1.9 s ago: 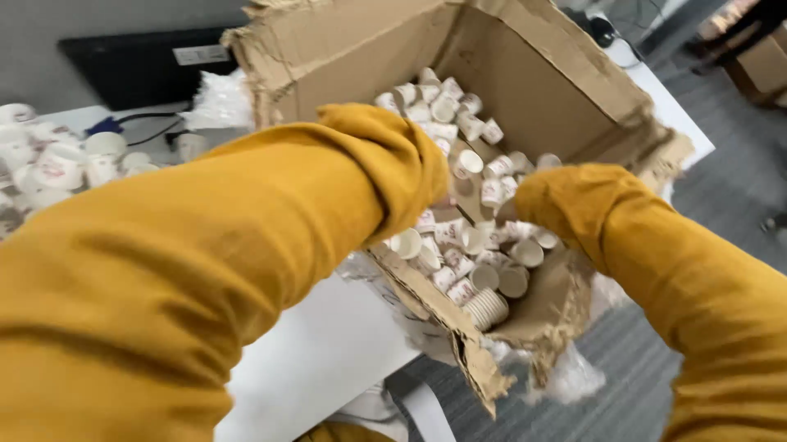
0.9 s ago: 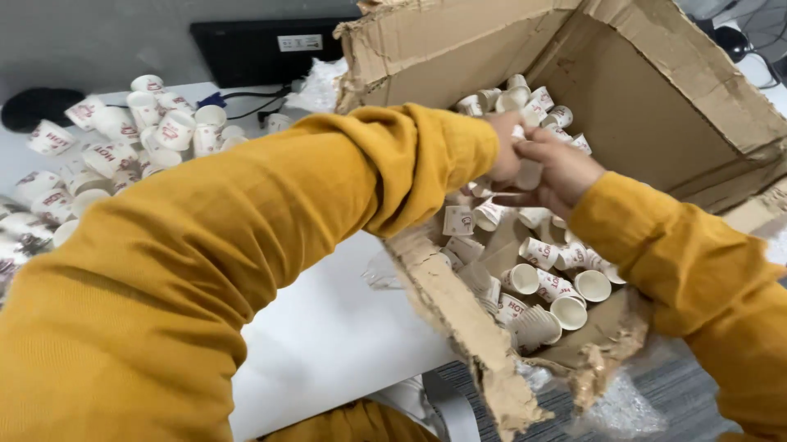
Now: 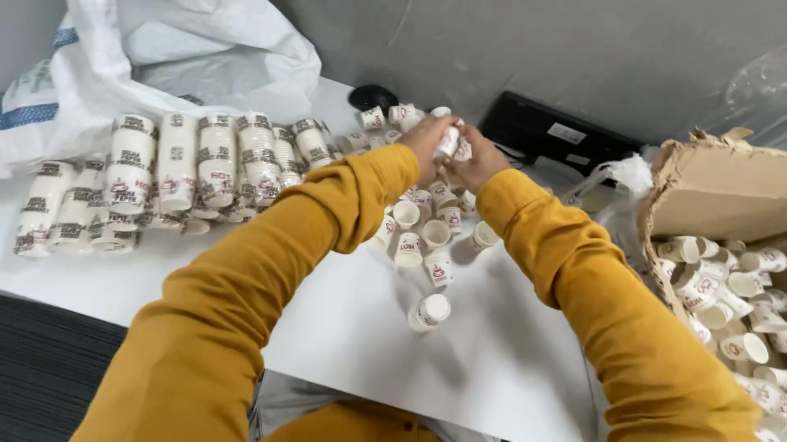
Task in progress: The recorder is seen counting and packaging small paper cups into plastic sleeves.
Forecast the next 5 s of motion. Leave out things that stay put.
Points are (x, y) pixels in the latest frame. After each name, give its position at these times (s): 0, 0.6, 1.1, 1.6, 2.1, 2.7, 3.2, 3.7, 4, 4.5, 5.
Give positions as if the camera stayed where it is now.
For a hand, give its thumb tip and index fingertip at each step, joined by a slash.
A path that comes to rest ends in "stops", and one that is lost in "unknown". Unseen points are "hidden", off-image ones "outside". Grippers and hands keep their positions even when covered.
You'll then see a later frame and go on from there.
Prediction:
white paper cup with red print: (439, 268) (439, 268) (439, 268) (440, 261) (434, 272) (442, 265) (442, 265) (474, 245) (476, 261) (437, 281) (420, 286)
white paper cup with red print: hidden hidden hidden hidden hidden (411, 257) (412, 253) (431, 248) (413, 244) (403, 227) (403, 227)
left hand: (443, 165)/(458, 121) (401, 228)/(394, 213) (390, 252)/(389, 246) (412, 255)/(417, 234) (417, 262)/(422, 232) (421, 270)/(418, 245) (415, 268)/(414, 245) (427, 266)/(421, 246) (411, 256)/(412, 233) (406, 274)/(412, 249) (396, 272)/(409, 255)
right hand: (448, 160)/(457, 125) (510, 241)/(516, 236) (458, 260)/(454, 249) (432, 262)/(445, 236) (431, 263)/(435, 242) (436, 254)/(438, 237) (433, 253)/(437, 235) (465, 239)/(478, 221) (468, 253)/(485, 234) (432, 278)/(440, 253) (418, 289)/(425, 266)

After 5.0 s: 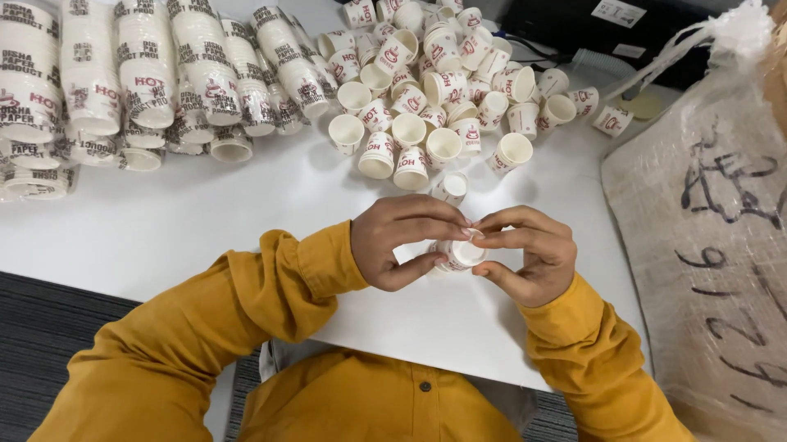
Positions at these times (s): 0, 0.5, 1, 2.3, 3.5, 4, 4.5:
white paper cup with red print: (451, 188) (451, 188) (451, 188) (458, 213) (497, 240) (471, 256) (462, 259)
left hand: (441, 253)/(463, 234) (436, 272)/(457, 236) (447, 289)/(473, 210) (434, 233)/(477, 184) (465, 253)/(476, 216) (459, 269)/(469, 246) (450, 269)/(458, 252)
right hand: (470, 269)/(479, 240) (467, 274)/(469, 245) (462, 282)/(470, 238) (445, 228)/(454, 190) (496, 265)/(511, 217) (476, 277)/(490, 239) (470, 284)/(484, 237)

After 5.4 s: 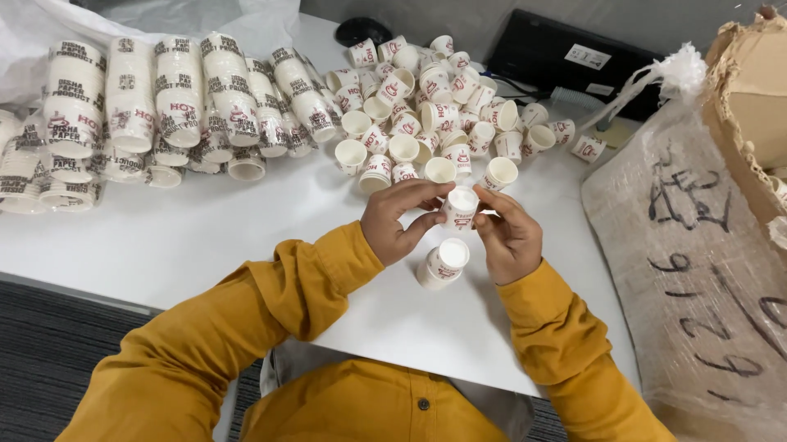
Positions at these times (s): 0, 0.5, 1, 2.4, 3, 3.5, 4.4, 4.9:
white paper cup with red print: (460, 207) (471, 236) (470, 246) (448, 269) (442, 263) (442, 263) (442, 263) hidden
white paper cup with red print: hidden hidden hidden hidden hidden (445, 213) (426, 183) (446, 243)
white paper cup with red print: (498, 174) (498, 174) (498, 174) (498, 174) (490, 181) (462, 205) (487, 194) (490, 195)
left hand: (440, 219)/(451, 185) (444, 240)/(467, 214) (455, 285)/(460, 212) (437, 290)/(440, 271) (419, 210)/(419, 172) (440, 239)/(437, 194) (408, 184)/(413, 173) (446, 268)/(435, 218)
right hand: (477, 220)/(478, 193) (482, 250)/(493, 220) (478, 263)/(491, 222) (458, 297)/(458, 259) (480, 201)/(487, 172) (462, 216)/(457, 219) (486, 193)/(504, 183) (468, 249)/(482, 224)

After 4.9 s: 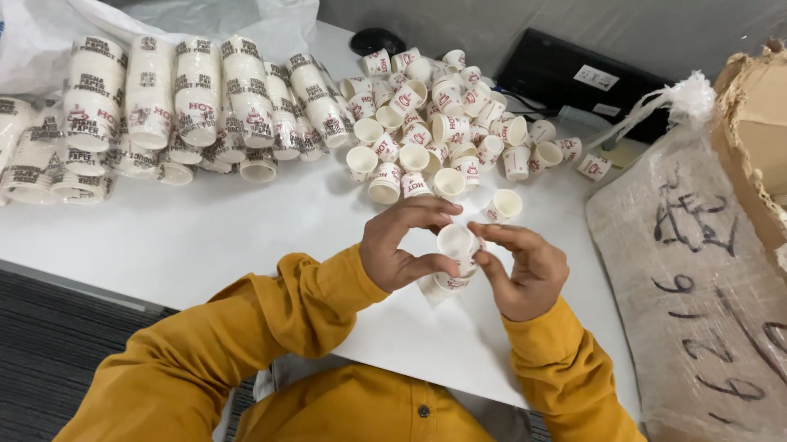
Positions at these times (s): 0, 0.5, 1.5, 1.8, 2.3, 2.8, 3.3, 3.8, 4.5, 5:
white paper cup with red print: (457, 246) (471, 250) (456, 258) (454, 263) (454, 263) (454, 263) (454, 263) hidden hidden hidden
white paper cup with red print: (414, 187) (414, 187) (414, 187) (414, 187) (429, 193) (473, 205) (512, 223) (476, 243) (464, 260) (459, 264)
white paper cup with red print: hidden hidden hidden hidden hidden (440, 210) (422, 197) hidden hidden (416, 199)
left hand: (456, 270)/(448, 221) (461, 276)/(458, 239) (444, 273)/(447, 258) (430, 214)/(428, 176) (417, 208)/(427, 197) (424, 202)/(428, 197) (409, 201)/(424, 196) (451, 256)/(462, 220) (446, 266)/(456, 246) (428, 201)/(422, 172)
right hand: (477, 253)/(493, 229) (482, 274)/(493, 232) (468, 283)/(462, 263) (489, 225)/(487, 199) (469, 228)/(468, 206) (471, 215)/(480, 182) (516, 237)/(531, 199) (481, 270)/(494, 227) (467, 284)/(474, 249) (498, 226)/(490, 202)

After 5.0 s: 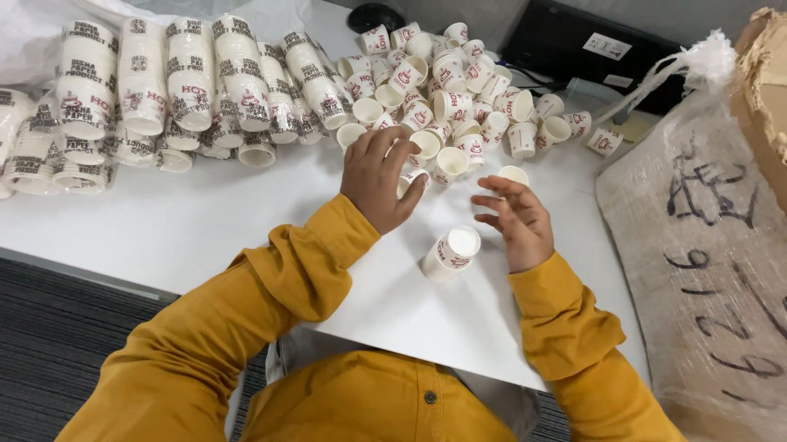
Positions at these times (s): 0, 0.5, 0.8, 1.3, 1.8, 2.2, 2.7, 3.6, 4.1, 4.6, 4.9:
white paper cup with red print: (414, 183) (432, 177) (451, 192) (469, 236) (470, 243) (456, 248) (462, 244) (462, 244) (462, 244) hidden hidden
white paper cup with red print: (382, 159) (382, 159) (382, 159) (382, 159) (382, 159) (382, 159) (387, 155) (471, 189) (510, 206) (472, 237) (468, 240)
white paper cup with red print: hidden hidden hidden hidden hidden hidden hidden (448, 199) (416, 178) stops
left hand: (427, 185)/(420, 154) (432, 197)/(426, 170) (445, 212)/(434, 187) (453, 250)/(454, 209) (459, 263)/(470, 227) (447, 267)/(450, 244) (404, 161)/(390, 130) (444, 216)/(447, 175) (433, 193)/(426, 167) (456, 256)/(469, 222) (452, 254)/(462, 226)
right hand: (498, 209)/(490, 185) (477, 217)/(473, 194) (476, 225)/(477, 196) (482, 251)/(500, 219) (482, 258)/(486, 230) (469, 264)/(472, 242) (515, 200)/(517, 182) (477, 200)/(484, 170) (526, 219)/(531, 178) (485, 249)/(485, 214) (480, 252)/(480, 222)

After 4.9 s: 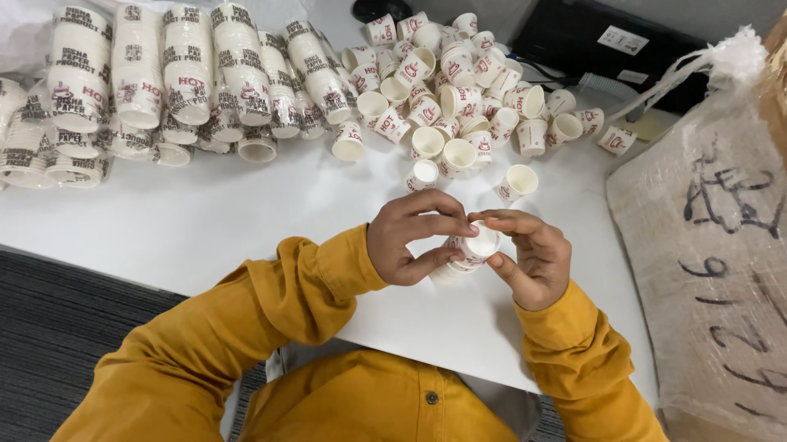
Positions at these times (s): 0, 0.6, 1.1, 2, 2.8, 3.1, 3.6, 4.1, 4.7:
white paper cup with red print: (422, 176) (425, 175) (460, 195) (469, 192) (510, 184) (534, 196) (496, 235) (483, 241) (473, 248)
white paper cup with red print: hidden hidden hidden hidden (438, 181) (423, 177) stops
left hand: (459, 257)/(471, 229) (435, 182)/(429, 145) (451, 214)/(461, 161) (444, 194)/(441, 184) (424, 182)/(414, 170) (404, 183)/(399, 172) (452, 242)/(462, 209) (462, 255)/(483, 226) (455, 261)/(474, 235)
right hand: (488, 255)/(489, 225) (495, 209)/(492, 188) (455, 218)/(467, 179) (476, 206)/(486, 181) (515, 197)/(524, 175) (543, 216)/(548, 180) (500, 259)/(521, 206) (485, 266)/(501, 226) (474, 269)/(486, 226)

